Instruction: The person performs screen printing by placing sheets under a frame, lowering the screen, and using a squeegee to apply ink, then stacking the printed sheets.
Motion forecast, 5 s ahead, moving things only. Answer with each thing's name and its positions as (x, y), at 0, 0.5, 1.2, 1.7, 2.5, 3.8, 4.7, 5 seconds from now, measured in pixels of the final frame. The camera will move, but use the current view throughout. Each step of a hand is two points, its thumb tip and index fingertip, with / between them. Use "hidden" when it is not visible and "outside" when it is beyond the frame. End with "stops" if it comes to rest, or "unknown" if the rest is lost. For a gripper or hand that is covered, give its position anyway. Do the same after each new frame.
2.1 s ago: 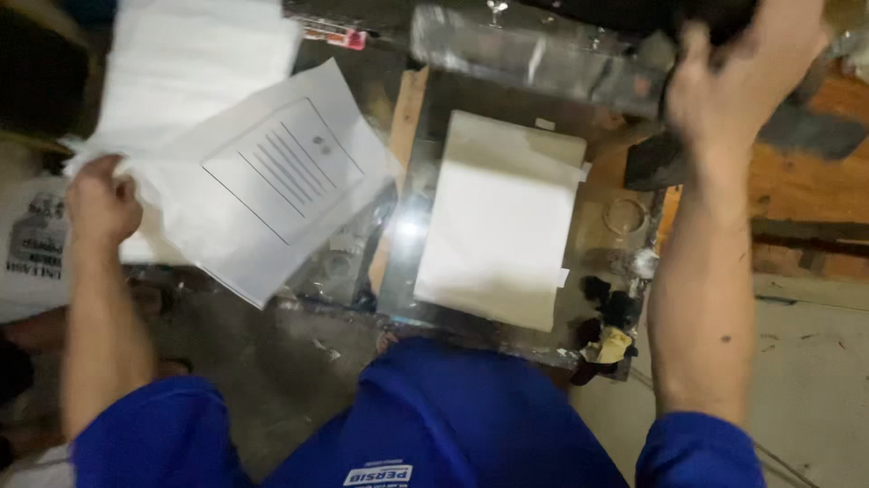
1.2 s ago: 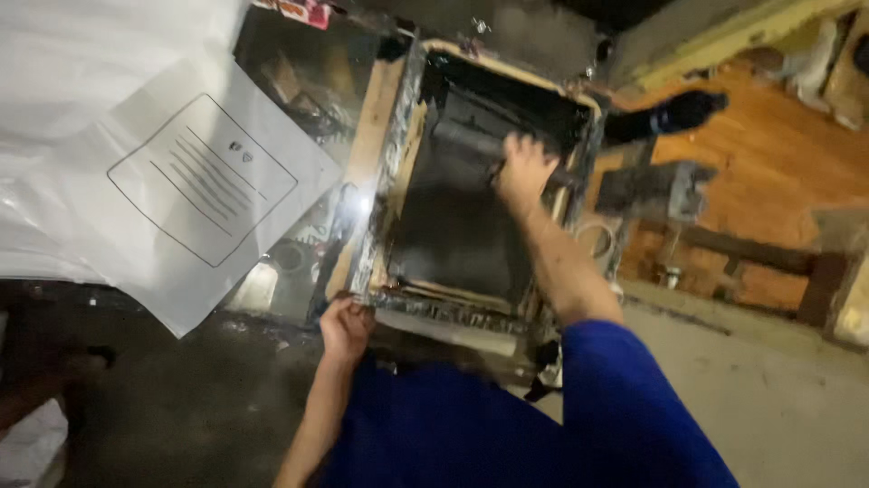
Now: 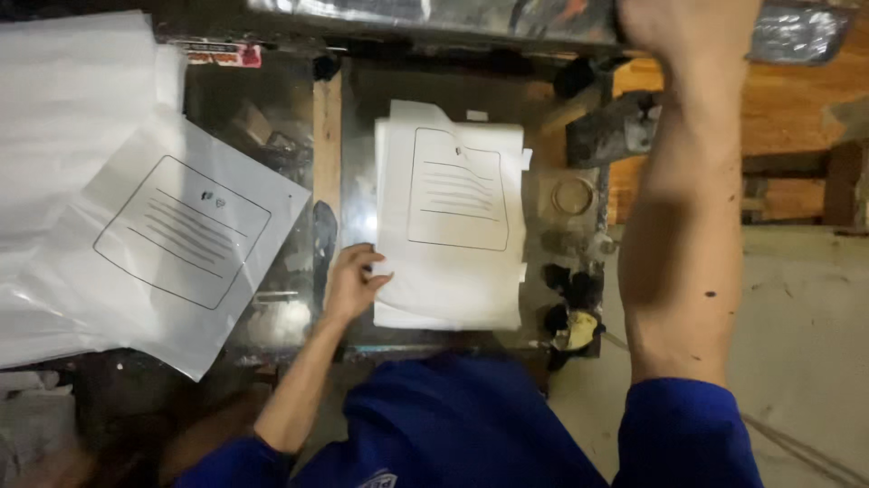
hinged screen printing frame: (470, 131) (488, 49) (436, 192) (435, 198) (426, 189) hidden (430, 193) (428, 193)
ink-stained squeegee: hidden hidden (456, 149) (453, 268) (446, 120) hidden (453, 90) (442, 270)
translucent white plastic sheet: (445, 217) (260, 202) (155, 267) hidden hidden hidden hidden hidden
translucent white plastic sheet: hidden (432, 277) hidden hidden hidden (232, 252) (189, 266) (189, 266)
left hand: (389, 278)/(382, 258) (179, 286)/(173, 233) (383, 324)/(359, 311) (371, 317)/(354, 298) (376, 320)/(349, 317) (148, 337)/(121, 290) (376, 316)/(361, 297) (383, 325)/(357, 306)

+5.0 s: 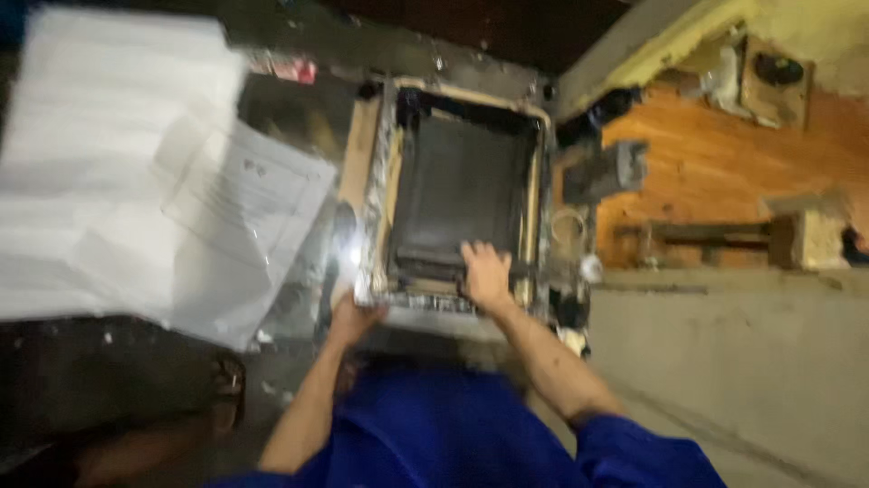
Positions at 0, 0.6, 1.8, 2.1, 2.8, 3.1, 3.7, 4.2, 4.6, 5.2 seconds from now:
hinged screen printing frame: (459, 194) (461, 181) hidden hidden (460, 176) (456, 180) (492, 159) (562, 14) (565, 33) (457, 181)
ink-stained squeegee: (462, 264) (474, 131) hidden hidden (459, 264) (474, 135) (532, 176) outside (540, 128) (477, 209)
translucent white plastic sheet: hidden hidden (449, 218) (288, 196) (39, 368) hidden hidden hidden hidden hidden
translucent white plastic sheet: hidden hidden hidden (454, 245) (454, 245) (454, 245) (454, 245) (456, 243) (258, 206) (221, 199)
left hand: (397, 308)/(371, 290) (385, 289)/(362, 284) (379, 260)/(373, 252) (209, 240)/(194, 208) (385, 295)/(355, 288) (383, 294)/(357, 283) (422, 244)/(400, 223) (425, 277)/(420, 274) (150, 243)/(147, 207) (387, 293)/(367, 279)
right hand: (469, 272)/(466, 247) (482, 152)/(478, 124) unknown

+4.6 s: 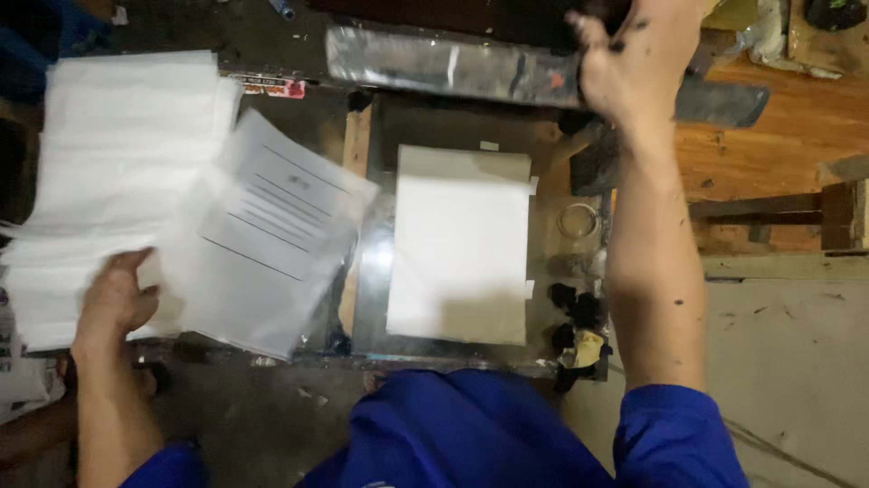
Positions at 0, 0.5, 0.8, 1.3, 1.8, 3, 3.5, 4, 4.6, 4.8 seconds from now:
hinged screen printing frame: (509, 47) (451, 191) (451, 198) (452, 199) (455, 183) (495, 6) (461, 137) (456, 185) (445, 184) (444, 178)
ink-stained squeegee: (513, 138) (473, 218) (476, 129) (470, 266) (473, 120) outside (502, 114) (457, 271) (468, 176) (468, 269)
translucent white plastic sheet: (265, 237) (231, 234) (231, 234) (231, 234) (231, 234) hidden hidden hidden hidden hidden
translucent white plastic sheet: (459, 244) hidden hidden hidden hidden (456, 237) (257, 236) (65, 321) hidden hidden
left hand: (164, 290)/(158, 256) (391, 311)/(372, 298) (399, 311)/(377, 297) (391, 318)/(362, 310) (390, 301)/(368, 298) (402, 286)/(397, 283) (295, 292)/(281, 261) (360, 302)/(364, 308) (356, 306)/(358, 311) (365, 305)/(362, 312)
right hand: (563, 31)/outside (477, 225)/(472, 203) (478, 148)/(476, 117) (476, 283)/(473, 253) (470, 131)/(469, 108) (594, 0)/outside (532, 153)/(548, 110) (463, 284)/(457, 248) (473, 189)/(463, 157) (478, 280)/(470, 248)

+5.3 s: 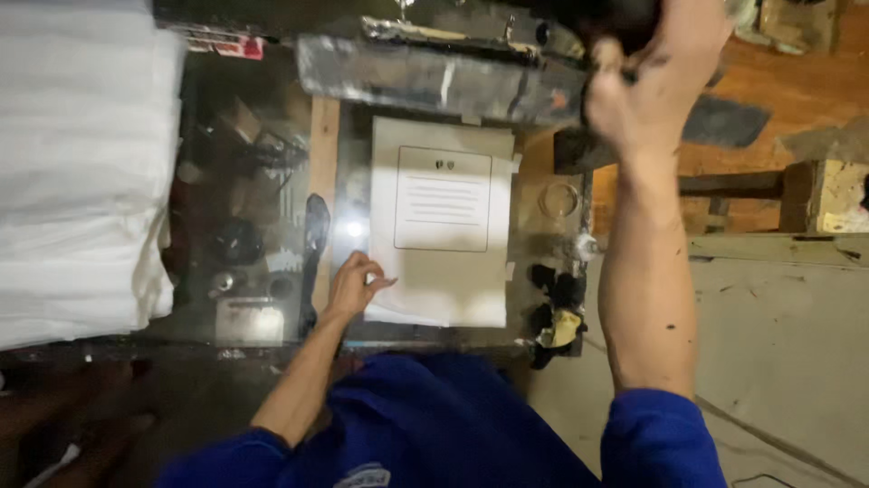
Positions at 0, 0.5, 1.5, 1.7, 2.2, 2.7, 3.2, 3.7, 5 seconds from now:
hinged screen printing frame: (462, 121) (514, 21) (423, 172) (417, 168) (433, 169) outside (462, 139) (421, 176) (418, 178)
ink-stained squeegee: (509, 185) outside (454, 108) (449, 107) (492, 225) outside (518, 111) (452, 82) (452, 151)
translucent white plastic sheet: (440, 224) (254, 200) (148, 174) (148, 174) (148, 174) (148, 174) hidden hidden hidden
translucent white plastic sheet: hidden (438, 236) (438, 236) (438, 236) (438, 236) (430, 222) (182, 258) (156, 297) hidden
left hand: (393, 277)/(384, 271) (147, 260)/(135, 226) (329, 288)/(332, 292) (331, 292)/(333, 296) (376, 285)/(347, 271) (376, 269)/(372, 252) (265, 287)/(248, 255) (374, 301)/(351, 275) (366, 283)/(325, 269)

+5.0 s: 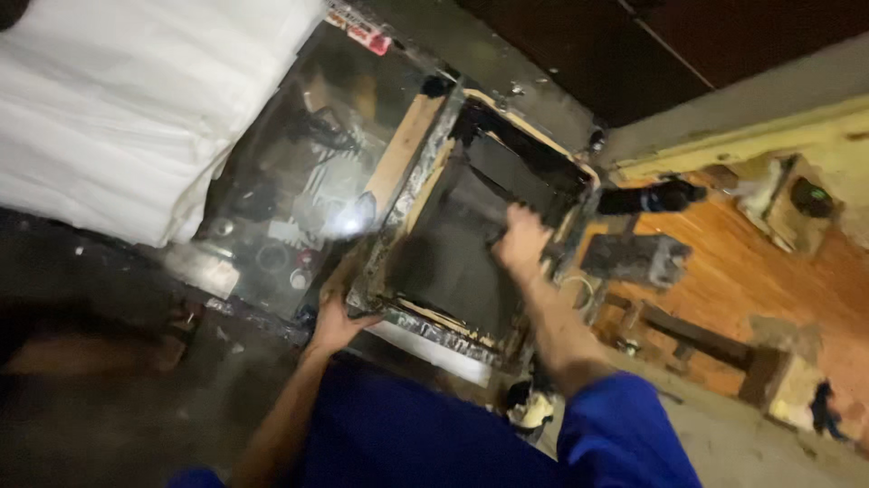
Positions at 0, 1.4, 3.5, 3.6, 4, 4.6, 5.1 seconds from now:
hinged screen printing frame: (472, 230) (581, 245) (700, 99) (693, 97) (586, 239) (493, 207) (472, 218)
ink-stained squeegee: (505, 217) (655, 238) (827, 120) (790, 143) (654, 223) (464, 291) (525, 160)
translucent white plastic sheet: hidden (240, 183) (282, 160) (282, 160) (282, 160) hidden hidden
translucent white plastic sheet: hidden (465, 337) (475, 247) (465, 228) (273, 159) (273, 159) hidden
left hand: (388, 306)/(350, 274) (238, 212)/(226, 179) (391, 278)/(390, 266) (376, 243)/(379, 228) (137, 208)/(104, 142) (364, 299)/(350, 267) (371, 304)/(354, 286)
right hand: (496, 245)/(508, 211) (636, 281)/(683, 254) (810, 107)/(844, 88) (819, 125)/(826, 139) (645, 279)/(699, 245) (458, 300)/(470, 273) (523, 184)/(532, 148)

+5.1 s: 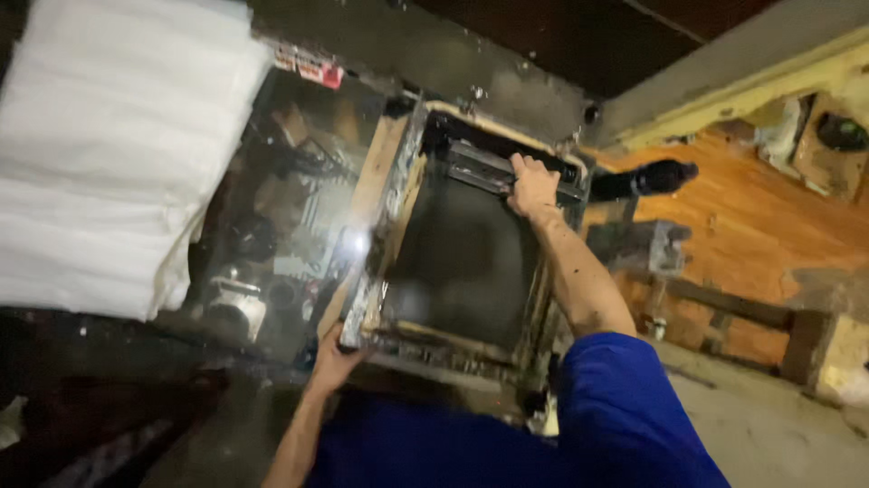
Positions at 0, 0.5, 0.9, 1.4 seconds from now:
hinged screen printing frame: (464, 244) (491, 279) (574, 218) (632, 154)
ink-stained squeegee: (509, 176) (504, 360) (677, 203) (759, 154)
translucent white plastic sheet: (463, 395) (463, 395) (467, 317) (286, 253)
left hand: (376, 347)/(357, 331) (400, 335)/(384, 314) (400, 343)/(394, 336) (177, 262)/(165, 235)
right hand: (511, 200)/(514, 163) (514, 385)/(523, 352) (672, 246)/(723, 191) (706, 166)/(786, 127)

